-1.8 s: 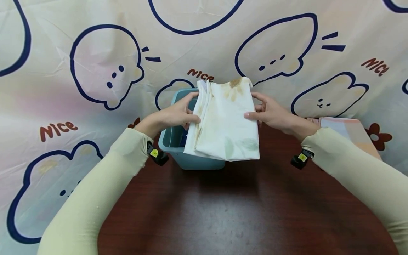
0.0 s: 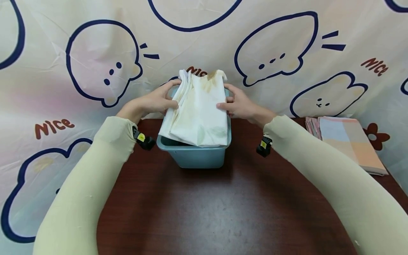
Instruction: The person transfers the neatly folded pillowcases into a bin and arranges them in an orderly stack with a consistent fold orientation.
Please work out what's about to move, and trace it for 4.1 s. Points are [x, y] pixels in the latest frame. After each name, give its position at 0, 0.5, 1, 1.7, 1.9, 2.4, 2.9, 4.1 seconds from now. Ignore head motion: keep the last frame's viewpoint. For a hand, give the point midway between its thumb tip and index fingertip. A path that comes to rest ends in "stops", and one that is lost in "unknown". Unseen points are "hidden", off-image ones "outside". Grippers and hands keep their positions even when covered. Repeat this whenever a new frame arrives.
white floral folded pillowcase: [198, 110] [196, 106] [196, 113] [198, 116] [199, 116] [198, 118] [197, 119] [198, 126]
left hand: [176, 92] [175, 89] [177, 97] [181, 104] [181, 105] [182, 109] stops
right hand: [214, 94] [213, 89] [210, 97] [210, 104] [210, 105] [208, 107] [207, 108] [206, 111]

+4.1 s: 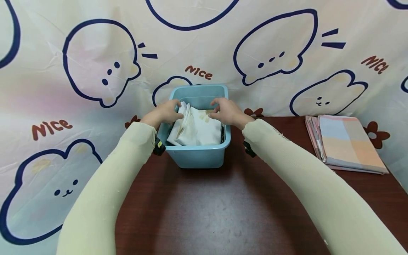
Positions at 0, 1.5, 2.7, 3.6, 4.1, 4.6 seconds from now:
left hand: [179, 111] [191, 110] [210, 119] [229, 126] [238, 133] [246, 142]
right hand: [205, 110] [213, 112] [228, 124] [249, 128] [258, 131] [265, 135]

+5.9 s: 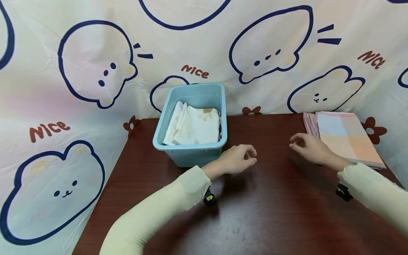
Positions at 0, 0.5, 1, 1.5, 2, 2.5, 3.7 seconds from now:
pastel plaid folded pillowcase: [344, 139] [344, 139] [344, 139] [343, 138] [339, 140] [328, 148] [319, 155]
left hand: [252, 158] [253, 162] [255, 169] [255, 169] [256, 168] [260, 166] [266, 162]
right hand: [285, 142] [299, 142] [315, 142] [317, 152] [314, 153] [304, 161] [302, 160]

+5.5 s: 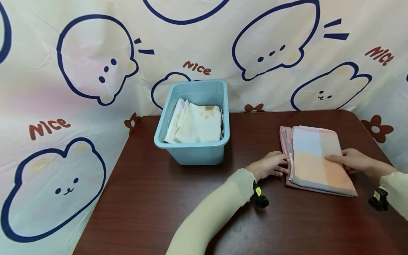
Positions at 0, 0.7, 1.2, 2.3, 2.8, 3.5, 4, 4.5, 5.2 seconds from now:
pastel plaid folded pillowcase: [315, 160] [309, 163] [309, 163] [309, 164] [309, 164] [308, 164] [307, 162] [308, 160] [304, 157]
left hand: [286, 157] [281, 167] [282, 160] [281, 160] [281, 160] [279, 160] [280, 161] [282, 162] [277, 155]

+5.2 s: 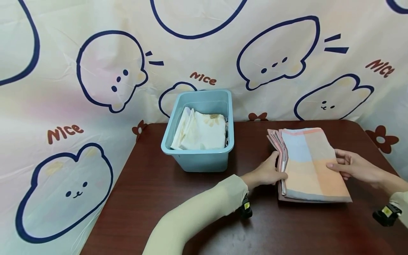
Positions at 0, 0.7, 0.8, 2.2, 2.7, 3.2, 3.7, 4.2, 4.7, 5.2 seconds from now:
pastel plaid folded pillowcase: [308, 164] [304, 162] [304, 161] [297, 151] [295, 150] [294, 147] [290, 147] [286, 145] [282, 142] [278, 141]
left hand: [281, 162] [276, 161] [275, 159] [269, 145] [268, 145] [266, 140] [262, 139] [257, 137] [252, 134] [249, 134]
right hand: [321, 157] [318, 155] [317, 154] [310, 143] [307, 143] [306, 140] [304, 138] [300, 136] [296, 133] [291, 133]

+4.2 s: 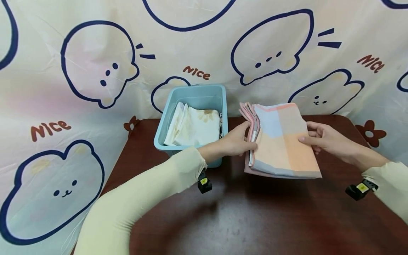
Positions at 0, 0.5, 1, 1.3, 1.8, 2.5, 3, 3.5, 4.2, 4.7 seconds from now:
pastel plaid folded pillowcase: [280, 140] [276, 137] [272, 136] [270, 135] [264, 132] [256, 127] [249, 124] [239, 119] [227, 116] [219, 114]
left hand: [251, 132] [247, 130] [243, 130] [241, 129] [238, 129] [229, 122] [223, 121] [214, 116] [203, 115] [196, 112]
right hand: [293, 132] [289, 128] [285, 128] [283, 127] [278, 124] [271, 117] [264, 114] [255, 110] [243, 108] [235, 106]

